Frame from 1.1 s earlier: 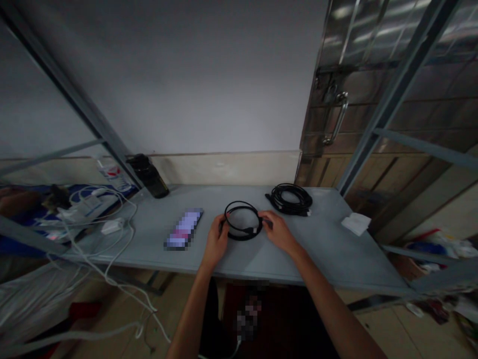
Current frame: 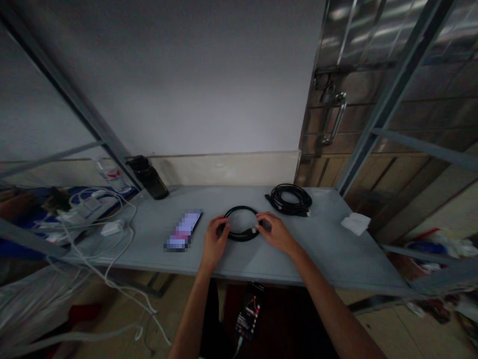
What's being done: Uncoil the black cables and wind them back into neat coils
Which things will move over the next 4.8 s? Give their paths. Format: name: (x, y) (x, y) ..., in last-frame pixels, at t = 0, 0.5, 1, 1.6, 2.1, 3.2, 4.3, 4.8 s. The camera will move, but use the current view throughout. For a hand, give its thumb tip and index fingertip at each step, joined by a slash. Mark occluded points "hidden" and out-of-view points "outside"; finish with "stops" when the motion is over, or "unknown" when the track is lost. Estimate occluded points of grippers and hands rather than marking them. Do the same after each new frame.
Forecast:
black cable: hidden hidden (289, 197) (285, 196) (284, 206) (278, 250) (298, 277) (287, 275)
left hand: (229, 224)/(230, 221) (229, 224)/(230, 221) (226, 224)/(227, 220) (224, 223)/(225, 219) (224, 223)/(225, 220) (276, 284)/(279, 274) (137, 220)/(139, 220) (122, 228)/(129, 228)
right hand: (257, 225)/(255, 220) (258, 225)/(255, 220) (281, 208)/(285, 196) (288, 199)/(288, 200) unknown

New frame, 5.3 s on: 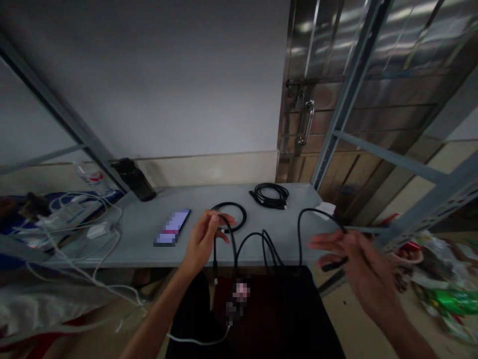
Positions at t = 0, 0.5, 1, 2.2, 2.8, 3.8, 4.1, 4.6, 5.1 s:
black cable: (263, 244) (256, 242) (250, 220) (223, 217) (222, 217) (226, 224) stops
black cable: (270, 195) (270, 195) (270, 195) (270, 195) (270, 195) (270, 195) (270, 195) (269, 194) (266, 184)
left hand: (217, 215)/(222, 220) (245, 221)/(247, 226) (242, 208)/(241, 202) (209, 198)/(213, 195) (213, 211)/(215, 200) (216, 205)/(217, 205) (200, 197)/(203, 199) stops

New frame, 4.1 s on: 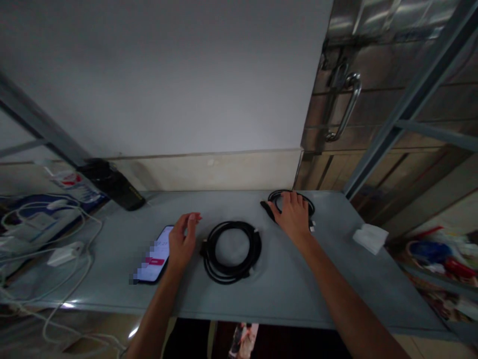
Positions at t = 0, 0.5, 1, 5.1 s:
black cable: (290, 208) (288, 209) (286, 196) (274, 283)
left hand: (195, 217)/(200, 216) (194, 217)/(199, 216) (198, 218)/(201, 218) outside/(21, 154)
right hand: (271, 202)/(281, 198) (269, 208)/(275, 209) (271, 200)/(275, 199) unknown

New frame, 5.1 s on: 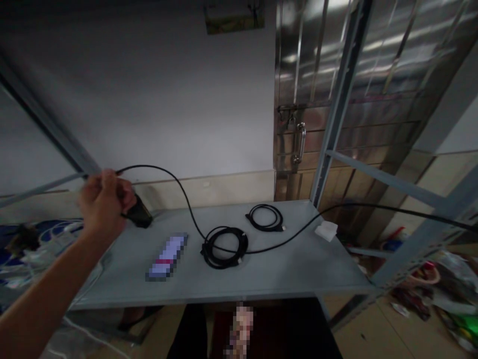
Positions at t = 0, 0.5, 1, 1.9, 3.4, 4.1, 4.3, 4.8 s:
black cable: (250, 249) (268, 200) (260, 189) (244, 216) stops
left hand: (116, 169)/(122, 181) (254, 241)/(260, 229) (236, 238)/(239, 243) (225, 211)/(222, 207) (233, 215)/(236, 212) (224, 216)/(225, 205) (224, 217)/(225, 205) (232, 217)/(229, 206)

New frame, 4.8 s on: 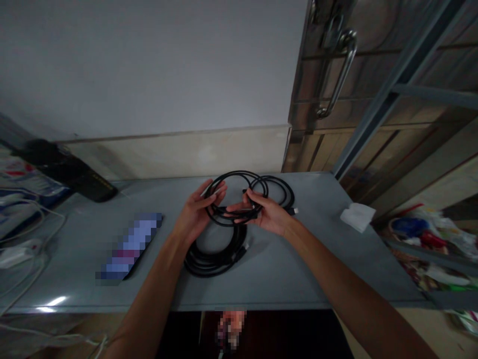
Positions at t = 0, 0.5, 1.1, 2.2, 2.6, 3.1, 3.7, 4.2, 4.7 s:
black cable: (237, 197) (240, 198) (237, 201) (215, 184) (213, 194) (212, 195) (212, 217) (210, 231) (208, 228)
left hand: (219, 198)/(215, 180) (242, 221)/(240, 200) (236, 217)/(235, 217) (216, 194)/(217, 183) (208, 183)/(218, 183) (190, 190)/(207, 199) (203, 209)/(200, 192) (192, 232)/(183, 214) (190, 232)/(182, 217)
right hand: (248, 190)/(244, 202) (249, 185)/(252, 198) (258, 179)/(252, 199) (233, 213)/(225, 207) (226, 222)/(221, 215) (217, 230)/(220, 223) (209, 259)/(223, 248) (208, 289)/(216, 259) (214, 270)/(217, 231)

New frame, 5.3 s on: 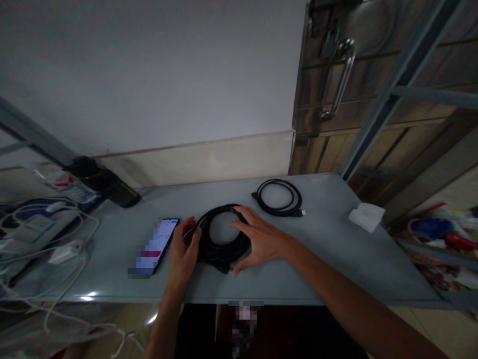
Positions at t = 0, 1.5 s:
left hand: (201, 227)/(195, 219) (241, 333)/(236, 316)
right hand: (234, 280)/(227, 228) (246, 207)/(246, 201)

